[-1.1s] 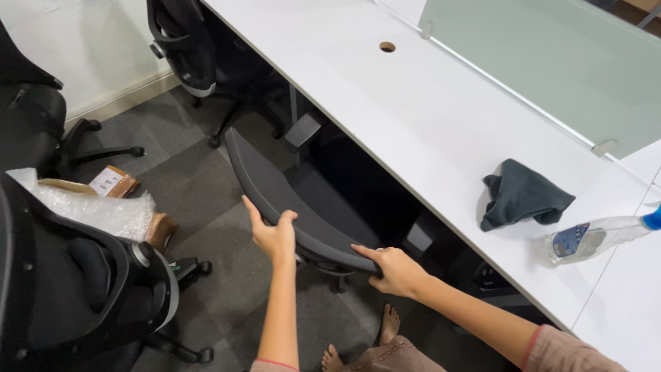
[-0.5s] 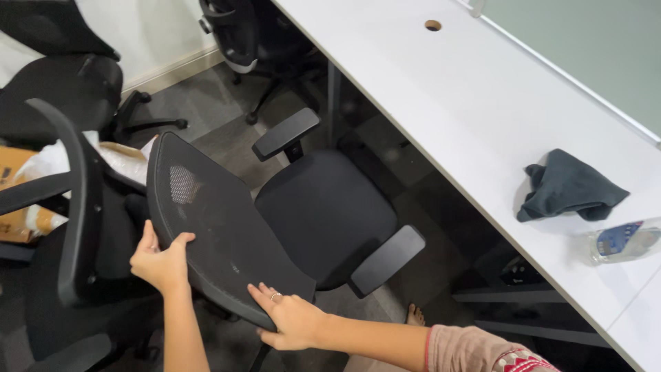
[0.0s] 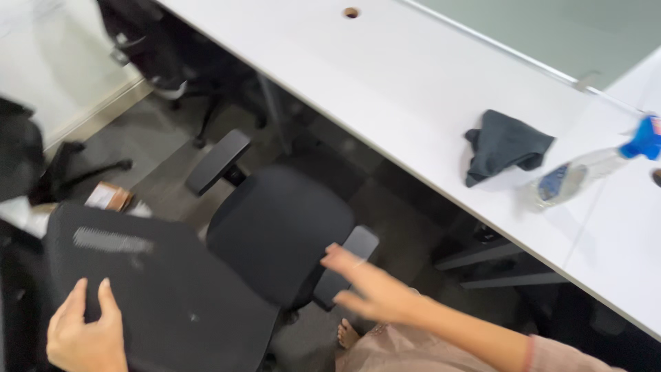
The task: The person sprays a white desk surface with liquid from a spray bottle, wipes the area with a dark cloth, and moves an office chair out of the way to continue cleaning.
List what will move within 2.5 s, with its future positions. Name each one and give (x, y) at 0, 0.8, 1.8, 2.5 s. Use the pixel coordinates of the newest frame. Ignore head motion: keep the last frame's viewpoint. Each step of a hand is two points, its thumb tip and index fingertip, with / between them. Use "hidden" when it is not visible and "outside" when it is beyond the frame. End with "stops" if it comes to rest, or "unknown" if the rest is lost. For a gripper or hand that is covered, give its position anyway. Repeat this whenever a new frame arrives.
black mesh-back office chair: (232, 258) (245, 221) stops
dark cloth: (506, 146) (506, 146) (438, 47) (376, 76)
clear spray bottle with blue nozzle: (589, 169) (589, 169) (548, 154) (512, 128)
left hand: (101, 291)/(87, 290) (508, 184)/(497, 145) (424, 38)/(426, 28) (381, 109)/(386, 101)
right hand: (343, 299)/(329, 262) (604, 162)/outside (545, 112)/(549, 114) (507, 93)/(516, 86)

